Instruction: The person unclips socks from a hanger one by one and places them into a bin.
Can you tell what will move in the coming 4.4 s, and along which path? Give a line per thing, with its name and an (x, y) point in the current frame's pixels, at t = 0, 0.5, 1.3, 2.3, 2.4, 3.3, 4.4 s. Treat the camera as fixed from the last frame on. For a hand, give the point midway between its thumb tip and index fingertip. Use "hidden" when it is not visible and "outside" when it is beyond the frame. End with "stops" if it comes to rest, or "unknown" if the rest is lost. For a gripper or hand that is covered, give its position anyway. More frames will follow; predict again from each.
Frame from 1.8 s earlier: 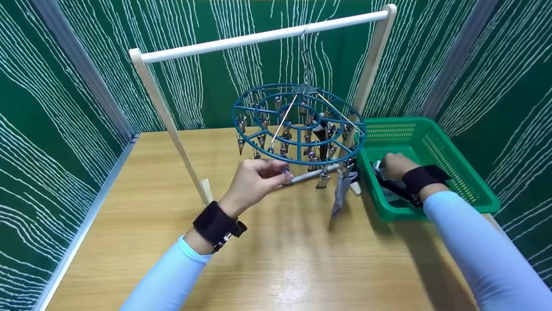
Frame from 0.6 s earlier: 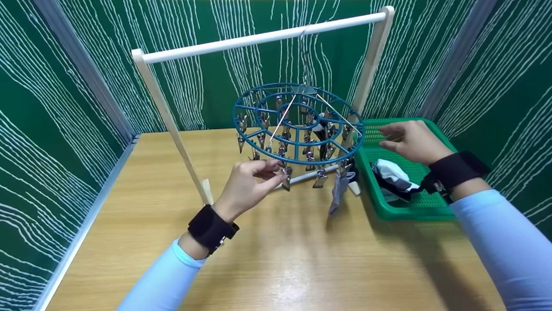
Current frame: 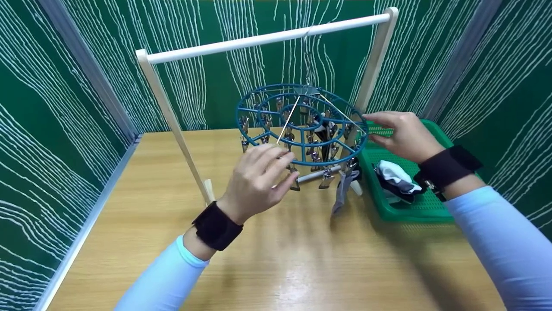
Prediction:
left hand: (305, 163) (317, 161) (286, 149) (263, 140) (262, 140) (296, 166) (314, 173)
right hand: (378, 126) (373, 131) (365, 144) (356, 152) stops

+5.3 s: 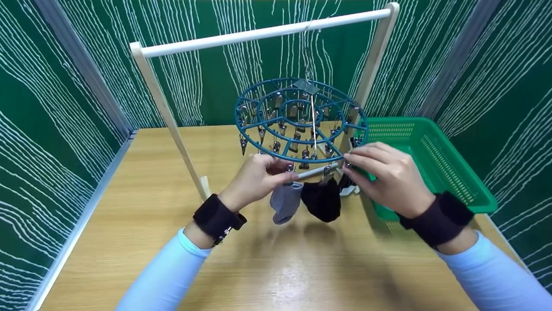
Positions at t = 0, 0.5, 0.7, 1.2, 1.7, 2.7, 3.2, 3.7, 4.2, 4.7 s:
gray sock: (285, 202) (285, 202) (285, 202) (285, 202) (285, 200) (286, 206) (291, 210) (319, 225) (352, 206) (384, 174)
right hand: (352, 163) (319, 207) (312, 211) (307, 199) (299, 205) (303, 210) (309, 212) (328, 207) (364, 188) (398, 156)

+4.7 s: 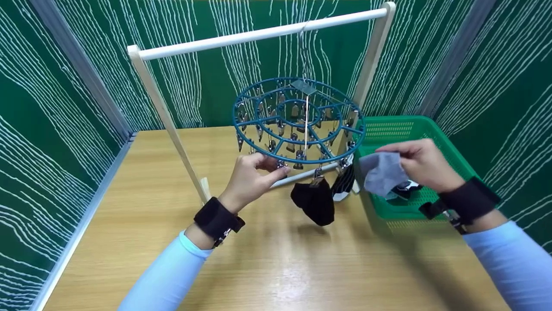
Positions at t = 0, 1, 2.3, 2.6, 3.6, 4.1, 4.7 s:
gray sock: (382, 173) (409, 151) (384, 173) (384, 173) (391, 174) stops
left hand: (297, 168) (295, 169) (292, 167) (291, 167) (284, 165) (281, 154) (275, 147)
right hand: (397, 155) (425, 134) (397, 173) (399, 170) (376, 129) (372, 132) (370, 136)

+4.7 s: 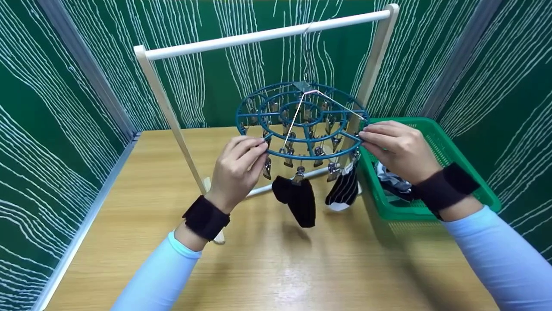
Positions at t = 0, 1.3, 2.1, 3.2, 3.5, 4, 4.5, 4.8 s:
left hand: (278, 147) (315, 172) (313, 173) (310, 172) stops
right hand: (372, 138) (373, 139) (373, 148) (332, 200) (317, 206) (314, 204) (314, 205) (315, 208)

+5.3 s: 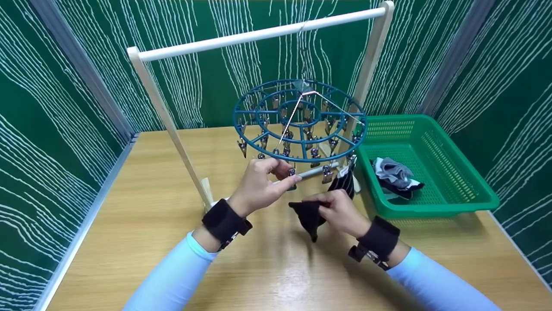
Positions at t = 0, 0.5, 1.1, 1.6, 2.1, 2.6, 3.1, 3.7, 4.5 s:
black sock: (309, 217) (322, 212) (358, 193) (391, 166) (414, 148) (408, 155) (389, 169) (388, 180) (391, 178)
left hand: (306, 176) (307, 171) (304, 170) (304, 170) (302, 170) (301, 170) (299, 169) (296, 167) (294, 169)
right hand: (320, 203) (335, 198) (373, 179) (406, 151) (433, 137) (422, 139) (400, 162) (396, 169) (387, 146)

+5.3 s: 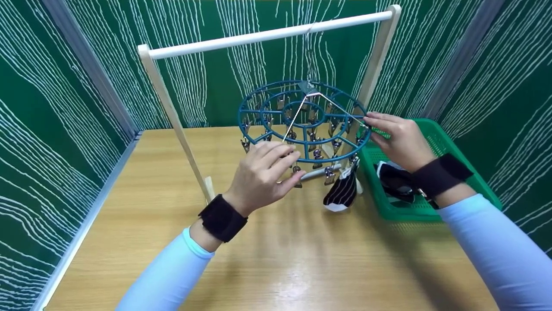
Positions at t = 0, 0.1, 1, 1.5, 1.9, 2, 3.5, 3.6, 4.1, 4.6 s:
left hand: (312, 161) (314, 160) (284, 145) (271, 137) (264, 134) (263, 135) (321, 171) stops
right hand: (378, 124) (378, 125) (371, 134) (361, 143) (356, 147) (355, 148) (349, 150) (349, 151) (357, 152) (350, 188)

